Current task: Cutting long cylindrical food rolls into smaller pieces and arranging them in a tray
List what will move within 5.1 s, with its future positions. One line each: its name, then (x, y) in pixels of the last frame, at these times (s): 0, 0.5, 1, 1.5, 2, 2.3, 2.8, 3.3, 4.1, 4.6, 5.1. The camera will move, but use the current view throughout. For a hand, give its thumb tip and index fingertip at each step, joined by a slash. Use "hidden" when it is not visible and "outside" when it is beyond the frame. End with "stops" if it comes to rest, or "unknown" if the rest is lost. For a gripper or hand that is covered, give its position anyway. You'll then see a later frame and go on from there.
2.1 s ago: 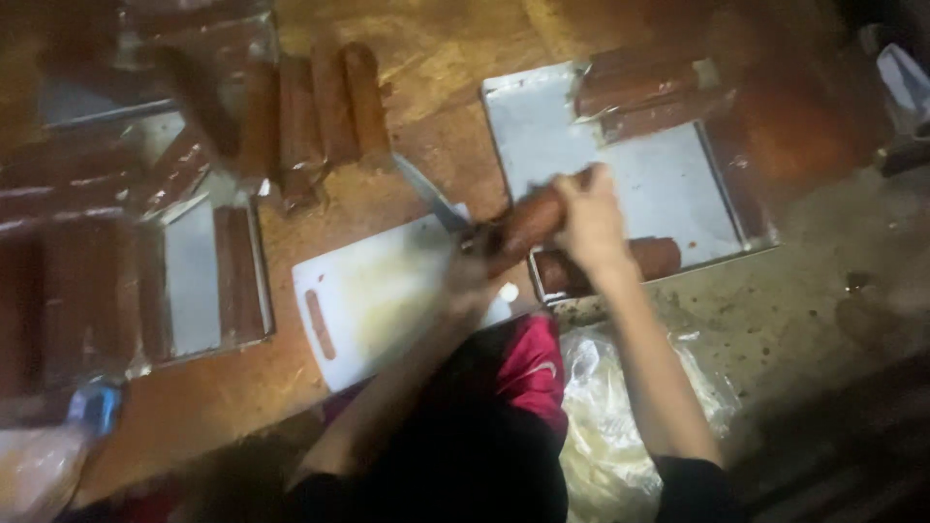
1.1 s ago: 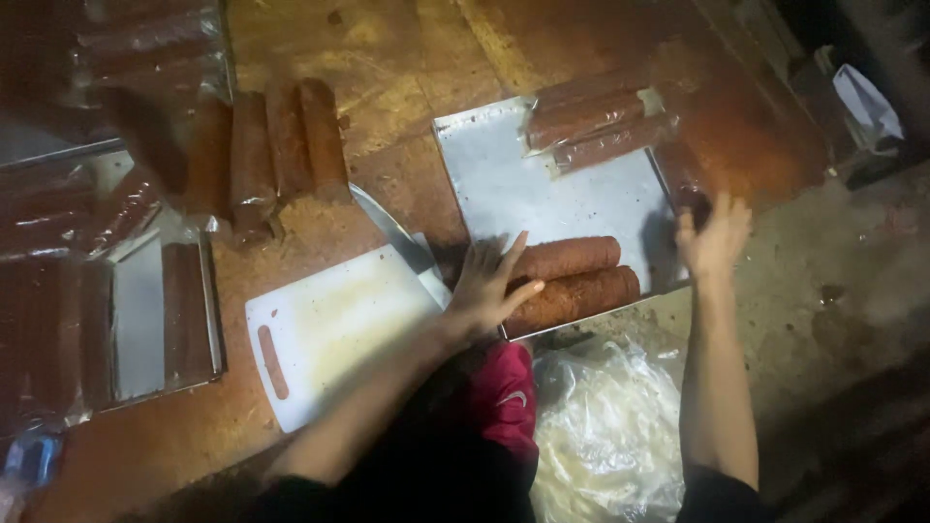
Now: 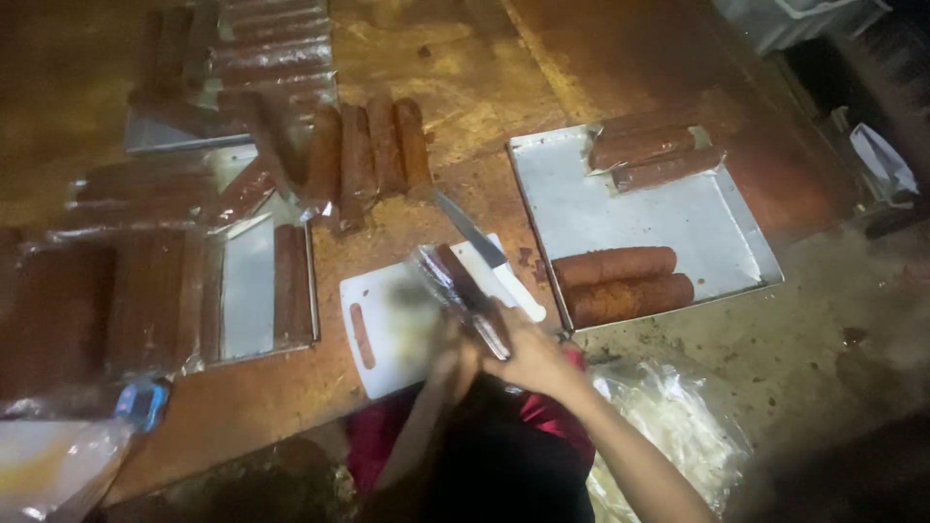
brown food roll: (465, 298) (428, 322) (440, 318) (436, 308) stops
white-handled knife: (487, 251) (487, 251) (487, 251) (487, 251) (490, 249) (490, 229) (517, 241) (505, 325) (508, 339) (513, 354) (466, 275)
clear plastic wrapper: (462, 301) (460, 304) (683, 420) hidden hidden hidden hidden hidden hidden hidden hidden
left hand: (459, 319)/(460, 302) (433, 303)/(426, 299) (450, 339)/(436, 297) (460, 326)/(435, 287) (467, 322)/(450, 288) (469, 319)/(451, 285) (480, 304)/(476, 282) (488, 302)/(484, 282) (483, 298)/(483, 285) (472, 310)/(469, 291) (476, 304)/(469, 290)
right hand: (481, 369)/(493, 307) (491, 292)/(476, 292) (723, 438)/(720, 428) unknown

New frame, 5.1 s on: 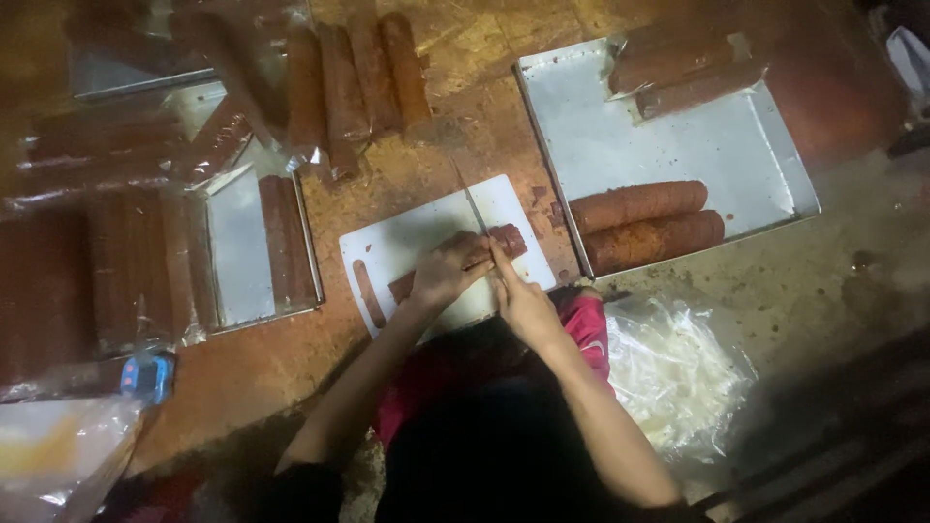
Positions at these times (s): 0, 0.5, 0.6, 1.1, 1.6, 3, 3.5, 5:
white-handled knife: (484, 232) (535, 330) (529, 321) (482, 258) (519, 348) (498, 338) (442, 246) (487, 368)
left hand: (495, 263)/(486, 247) (481, 275)/(478, 252) (479, 275)/(478, 253) (480, 273)/(477, 256) (478, 277)/(470, 254) (451, 291)/(449, 266) (455, 284)/(449, 265) (440, 305)/(431, 276)
right hand: (498, 289)/(491, 249) (548, 398)/(547, 347) (543, 388)/(542, 338) (495, 324)/(495, 277) (538, 423)/(535, 371) (517, 413)/(512, 357) (460, 305)/(454, 257) (524, 451)/(517, 396)

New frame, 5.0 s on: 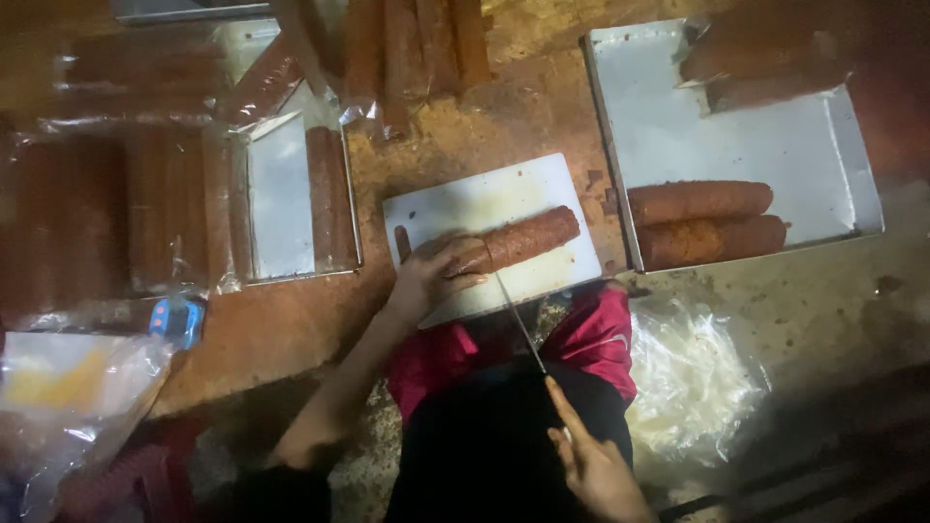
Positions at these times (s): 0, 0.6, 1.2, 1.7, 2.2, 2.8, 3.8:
brown food roll: (500, 248) (499, 247) (501, 247) (501, 247) (502, 245) (538, 227) (684, 172)
brown food roll: (775, 86) (775, 86) (775, 86) (775, 86) (775, 86) (775, 86) (757, 94)
white-handled knife: (532, 349) (466, 241) (508, 325) (446, 245) (622, 259) (588, 185) (588, 185)
clear plastic wrapper: (775, 86) (775, 86) (775, 86) (775, 86) (775, 86) (775, 86) (757, 94)
left hand: (479, 280)/(475, 248) (469, 280)/(470, 261) (453, 286)/(450, 260) (458, 281)/(451, 261) (458, 280)/(444, 247) (518, 268)/(504, 231) (582, 210)/(572, 175)
right hand: (554, 436)/(552, 381) (477, 306)/(476, 252) (529, 403)/(522, 343) (463, 309)/(453, 257) (598, 329)/(612, 272) (575, 240)/(570, 192) (758, 67)/(785, 75)

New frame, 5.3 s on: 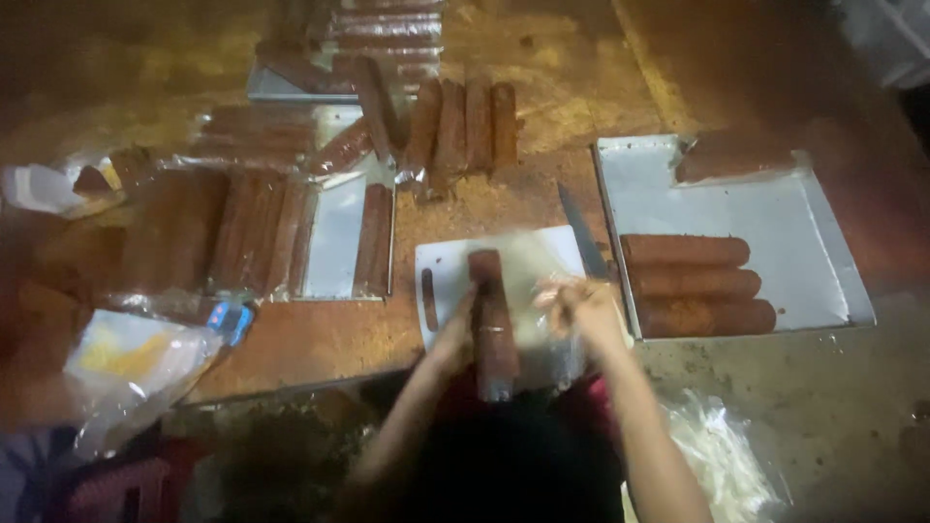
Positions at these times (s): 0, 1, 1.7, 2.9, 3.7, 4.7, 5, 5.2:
brown food roll: (493, 320) (493, 279) (516, 280) stops
white-handled knife: (587, 250) (587, 250) (589, 258) (556, 241) (573, 321) (578, 348) (558, 326) (552, 311)
left hand: (479, 295)/(476, 287) (507, 301)/(496, 263) (544, 299)/(540, 261) (554, 284)/(552, 267) (543, 290)/(541, 271) (531, 293)/(533, 276) stops
right hand: (559, 286)/(548, 293) (659, 519)/outside (586, 304)/(603, 273) (556, 293)/(560, 258) (575, 392)/(579, 348) (581, 431)/(587, 380) (562, 401)/(567, 354) (552, 381)/(560, 334)

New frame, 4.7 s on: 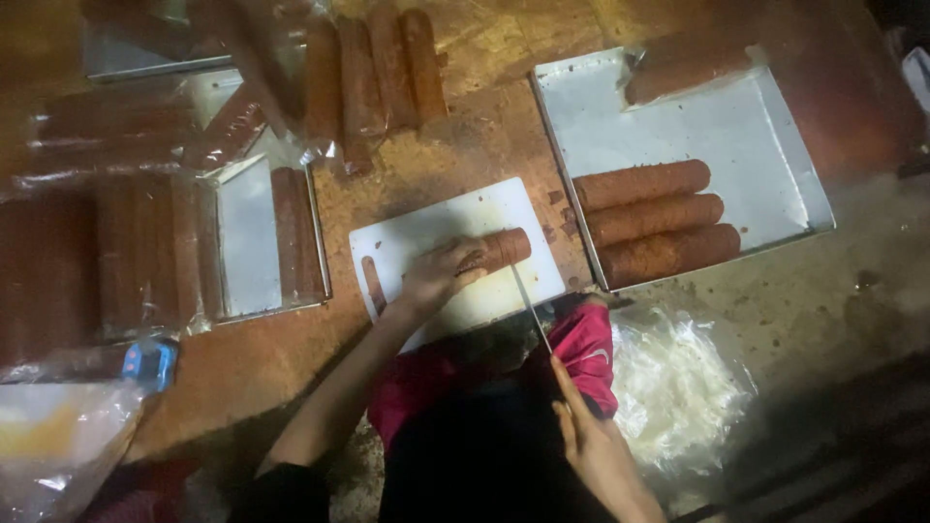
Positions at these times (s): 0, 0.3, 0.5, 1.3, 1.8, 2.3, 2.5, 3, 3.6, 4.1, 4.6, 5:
white-handled knife: (542, 334) (518, 315) (509, 301) (525, 338) (482, 273) (507, 343) (518, 347) (465, 265) (511, 363) (459, 284) (487, 355) (488, 350)
left hand: (485, 272)/(484, 251) (485, 271)/(484, 255) (485, 272)/(482, 252) (474, 279)/(472, 258) (474, 277)/(470, 257) (476, 277)/(468, 256) (464, 283)/(462, 261) (464, 283)/(460, 259) (451, 299)/(449, 267) (448, 289)/(444, 270) (447, 294)/(448, 273) (432, 306)/(433, 280)
right hand: (557, 412)/(556, 359) (534, 385)/(533, 335) (521, 367)/(522, 316) (536, 411)/(536, 357) (492, 334)/(492, 283) (521, 414)/(519, 363) (535, 427)/(533, 371) (475, 327)/(473, 275) (538, 446)/(534, 394) (467, 340)/(465, 289) (503, 421)/(498, 371) (512, 426)/(504, 364)

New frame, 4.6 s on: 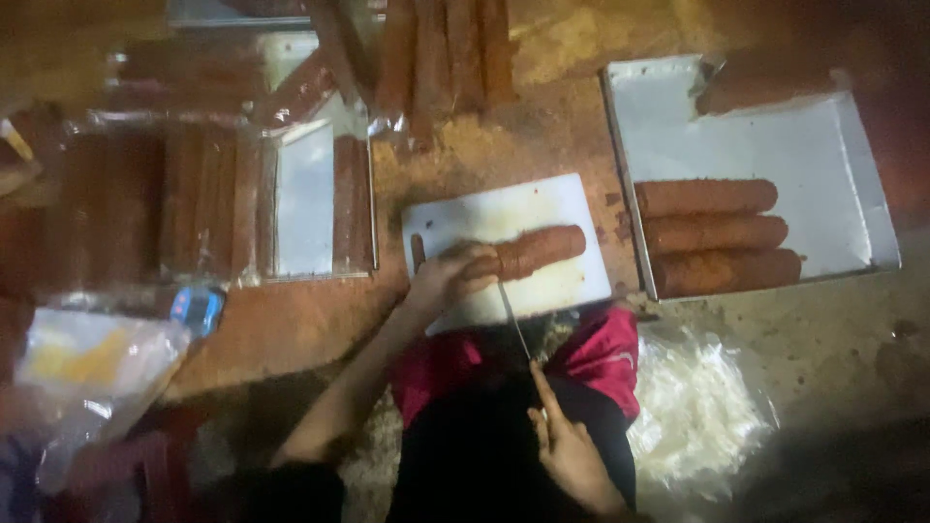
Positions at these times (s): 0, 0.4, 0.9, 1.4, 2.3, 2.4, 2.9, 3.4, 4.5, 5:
brown food roll: (513, 257) (509, 256) (510, 256) (511, 255) (509, 256) (510, 255) (508, 262) (513, 257) (753, 231) (755, 231)
white-handled knife: (525, 346) (532, 336) (477, 243) (507, 341) (466, 259) (464, 257) (504, 347) (572, 212) (552, 190) (552, 190)
left hand: (491, 280)/(494, 259) (474, 290)/(478, 265) (483, 291)/(479, 258) (476, 288)/(477, 263) (472, 294)/(468, 271) (467, 286)/(459, 269) (465, 282)/(468, 255) (485, 298)/(467, 259) (768, 184)/(774, 180) (724, 122)/(761, 76)
right hand: (532, 413)/(533, 364) (547, 419)/(545, 357) (481, 300)/(479, 254) (518, 411)/(516, 358) (471, 313)/(467, 266) (469, 306)/(465, 256) (527, 424)/(511, 365) (585, 287)/(599, 248) (790, 281)/(800, 269) (736, 396)/(754, 384)

